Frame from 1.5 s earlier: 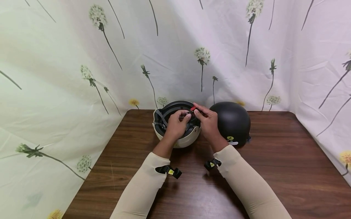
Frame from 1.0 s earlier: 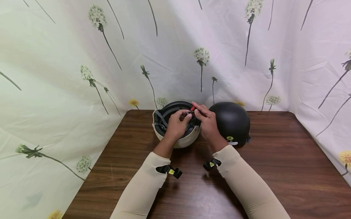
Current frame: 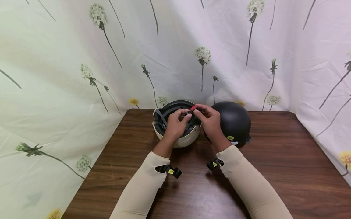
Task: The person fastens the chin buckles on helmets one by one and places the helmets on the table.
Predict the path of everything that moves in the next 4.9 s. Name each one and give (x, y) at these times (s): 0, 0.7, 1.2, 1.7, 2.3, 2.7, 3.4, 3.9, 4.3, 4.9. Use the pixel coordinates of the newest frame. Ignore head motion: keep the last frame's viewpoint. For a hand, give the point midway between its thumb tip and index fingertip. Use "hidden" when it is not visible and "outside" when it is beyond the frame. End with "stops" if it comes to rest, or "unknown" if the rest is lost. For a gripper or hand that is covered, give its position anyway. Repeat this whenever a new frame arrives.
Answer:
left hand: (184, 113) (185, 114) (185, 114) (184, 113) (178, 111) (175, 111) (173, 112) (171, 114) (164, 115) (155, 116)
right hand: (188, 108) (188, 109) (188, 109) (190, 108) (189, 109) (187, 110) (186, 111) (188, 114) (189, 116) (188, 118)

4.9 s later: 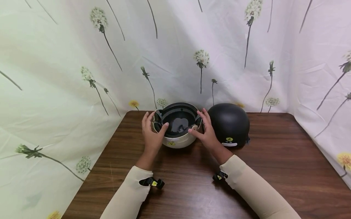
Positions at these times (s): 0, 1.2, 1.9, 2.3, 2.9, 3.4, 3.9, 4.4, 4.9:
left hand: (154, 117) (154, 124) (156, 127) (161, 127) (173, 131) (176, 136) (173, 134) (170, 132) (170, 131)

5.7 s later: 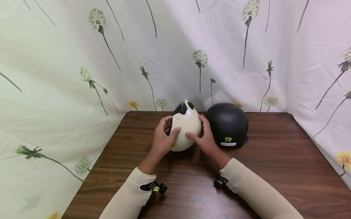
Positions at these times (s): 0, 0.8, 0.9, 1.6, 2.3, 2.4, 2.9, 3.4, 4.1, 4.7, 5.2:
cream helmet: (184, 126) (182, 124) (182, 124) (179, 124) (178, 123) (178, 123) (177, 124) (175, 124) (173, 124) (173, 126) (176, 129)
left hand: (170, 122) (162, 121) (160, 120) (156, 120) (163, 120) (164, 121) (165, 122) (164, 123) (162, 123) (160, 125) (159, 128)

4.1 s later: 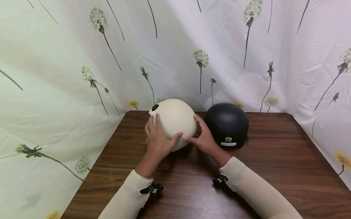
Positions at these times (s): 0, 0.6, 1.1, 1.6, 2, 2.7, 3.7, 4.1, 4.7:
left hand: (163, 123) (160, 125) (160, 127) (160, 128) (160, 128) (162, 126) (183, 128) (192, 125) (201, 120)
right hand: (182, 126) (182, 125) (182, 124) (182, 124) (181, 123) (183, 124) (199, 128) (209, 127) (221, 126)

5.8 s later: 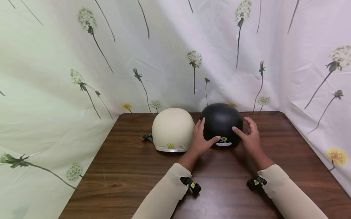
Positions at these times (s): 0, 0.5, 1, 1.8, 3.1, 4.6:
black helmet: (221, 126) (221, 125) (221, 125) (223, 125) (227, 124) (228, 123)

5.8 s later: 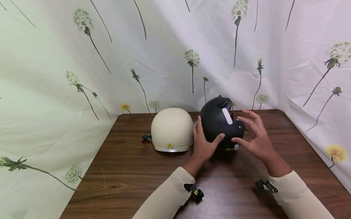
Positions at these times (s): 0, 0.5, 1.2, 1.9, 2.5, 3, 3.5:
right hand: (229, 129) (227, 130) (224, 133) (221, 137) (223, 136) (234, 124) (234, 123)

